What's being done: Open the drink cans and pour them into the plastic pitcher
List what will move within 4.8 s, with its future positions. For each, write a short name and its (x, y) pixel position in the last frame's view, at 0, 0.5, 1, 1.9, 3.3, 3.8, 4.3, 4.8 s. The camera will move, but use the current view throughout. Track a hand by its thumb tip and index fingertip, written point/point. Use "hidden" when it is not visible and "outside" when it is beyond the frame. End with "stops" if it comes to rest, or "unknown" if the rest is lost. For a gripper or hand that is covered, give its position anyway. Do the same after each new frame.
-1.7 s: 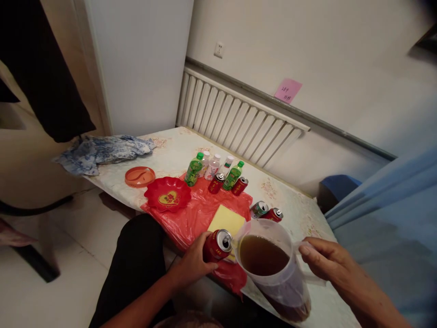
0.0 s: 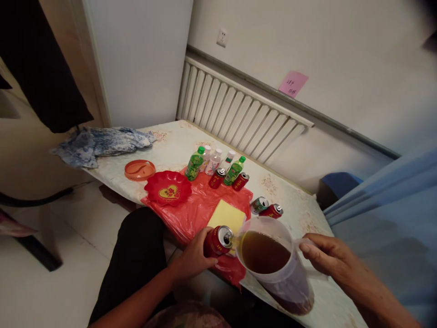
clear plastic pitcher: (275, 264) (276, 265) (276, 266) (274, 265) (245, 220) (214, 186) stops
red drink can: (218, 241) (218, 242) (218, 242) (217, 242) (205, 242) (199, 239) (203, 234) (223, 234)
left hand: (214, 260)/(216, 230) (213, 261)/(217, 230) (213, 260)/(216, 230) (213, 261)/(216, 231) (201, 260)/(204, 230) (194, 258)/(198, 229) (203, 251)/(204, 223) (220, 253)/(222, 224)
right hand: (296, 242)/(314, 262) (298, 242)/(315, 264) (297, 243)/(316, 265) (296, 243)/(315, 265) (275, 211)/(281, 225) (236, 186)/(236, 194) (234, 189)/(230, 193) (235, 243)/(234, 222)

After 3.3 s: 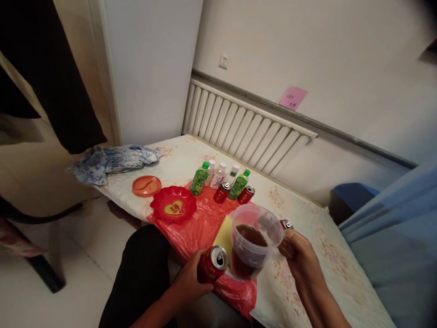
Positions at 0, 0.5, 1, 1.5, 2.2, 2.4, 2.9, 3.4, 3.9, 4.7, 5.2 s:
clear plastic pitcher: (253, 241) (220, 203) (217, 203) stops
red drink can: (212, 264) (206, 261) (210, 255) (231, 256) (257, 263) (258, 262) (258, 264) (267, 271) (291, 269) (300, 243) (295, 238)
left hand: (208, 286)/(210, 251) (201, 283)/(204, 249) (210, 275)/(211, 243) (229, 278)/(230, 244) (261, 281)/(253, 253) (262, 279)/(256, 254) (263, 294)/(257, 255) (264, 296)/(266, 260) (240, 243)/(242, 234) stops
right hand: (285, 231)/(293, 248) (242, 202)/(243, 211) (240, 206)/(237, 210) (244, 267)/(242, 242) (261, 282)/(263, 249) (260, 283)/(263, 249) (259, 285)/(264, 254) (266, 288)/(268, 264) (288, 276)/(293, 268) (296, 244)/(305, 242) (290, 241)/(299, 238)

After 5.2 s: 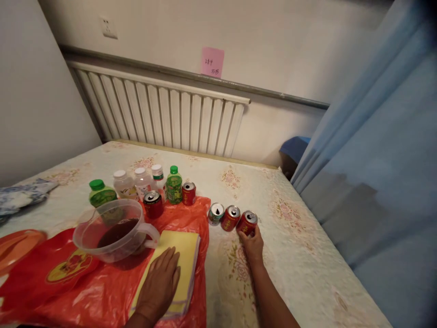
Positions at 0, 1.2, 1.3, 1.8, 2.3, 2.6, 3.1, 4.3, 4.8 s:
right hand: (241, 230)/(251, 221) (241, 233)/(247, 224) (240, 233)/(247, 224) (240, 233)/(247, 224) (240, 233)/(247, 223) (241, 233)/(248, 223) (241, 233)/(247, 225) (186, 199)/(194, 183) (187, 196)/(194, 183)

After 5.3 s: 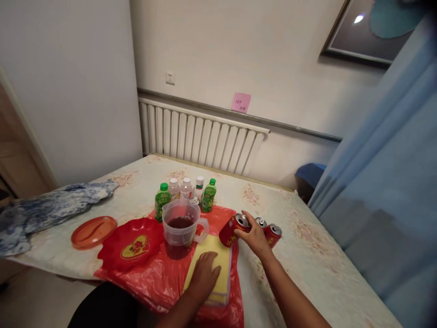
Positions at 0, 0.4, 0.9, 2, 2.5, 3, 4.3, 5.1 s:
red drink can: (234, 231) (234, 257) (236, 282) (227, 297) (227, 299) (228, 300) (226, 303) (226, 304)
left hand: (216, 267)/(217, 254) (234, 278)/(229, 247) (239, 293)/(236, 265) (232, 311)/(230, 284) (233, 319)/(231, 282) (230, 323)/(232, 281) outside/(231, 284) outside/(231, 285)
right hand: (236, 229)/(241, 210) (239, 258)/(241, 229) (242, 291)/(242, 252) (232, 307)/(234, 266) (229, 308)/(233, 268) (230, 309)/(234, 268) (228, 309)/(231, 271) (228, 309)/(232, 271)

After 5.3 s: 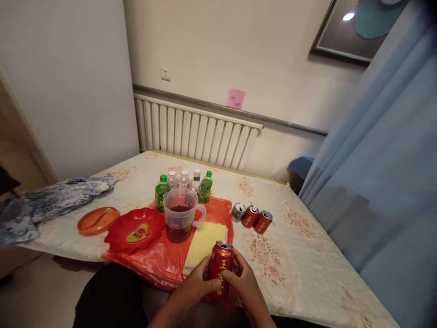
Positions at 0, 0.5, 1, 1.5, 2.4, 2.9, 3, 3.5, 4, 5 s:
clear plastic pitcher: (180, 215) (180, 215) (180, 215) (180, 215) (176, 215) (179, 208) (183, 206) (211, 219) (221, 213) (212, 220)
red drink can: (221, 268) (221, 268) (220, 268) (213, 265) (181, 267) (172, 274) (171, 274) (187, 237) (202, 213) (200, 217)
left hand: (223, 284)/(226, 256) (222, 284)/(225, 256) (222, 284)/(225, 256) (215, 281)/(218, 253) (179, 283)/(185, 253) (171, 296)/(177, 261) (171, 295)/(177, 261) (187, 253)/(189, 230) (201, 224)/(203, 207) (196, 228)/(198, 209)
right hand: (223, 273)/(226, 246) (222, 273)/(225, 246) (222, 273)/(225, 246) (217, 269)/(219, 244) (198, 203)/(199, 217) (204, 197)/(206, 209) (209, 195)/(211, 208) (237, 202)/(240, 216) (247, 202)/(251, 219) (233, 201)/(243, 216)

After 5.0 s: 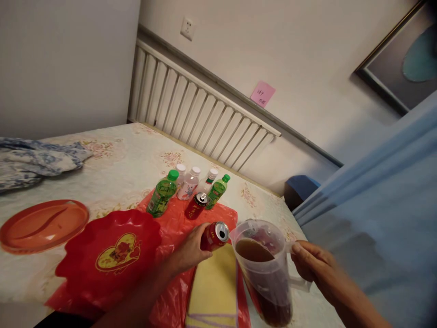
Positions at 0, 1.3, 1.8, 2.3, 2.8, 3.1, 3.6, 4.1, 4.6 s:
right hand: (292, 242)/(301, 265) (281, 234)/(287, 255) (282, 234)/(288, 254) stops

